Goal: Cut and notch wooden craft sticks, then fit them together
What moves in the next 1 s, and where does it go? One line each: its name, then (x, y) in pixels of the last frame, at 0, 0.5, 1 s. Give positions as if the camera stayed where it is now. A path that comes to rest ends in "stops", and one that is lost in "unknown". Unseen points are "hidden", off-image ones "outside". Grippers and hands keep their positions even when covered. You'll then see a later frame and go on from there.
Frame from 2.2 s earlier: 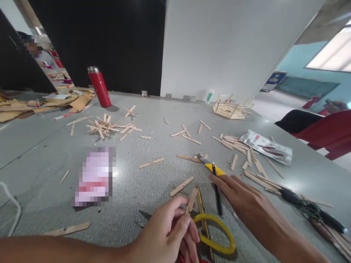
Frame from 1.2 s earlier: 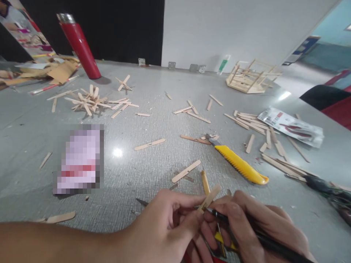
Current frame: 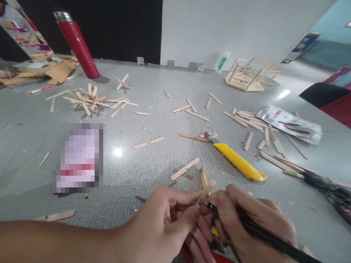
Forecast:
black pen: (261, 234) (270, 232) (269, 235)

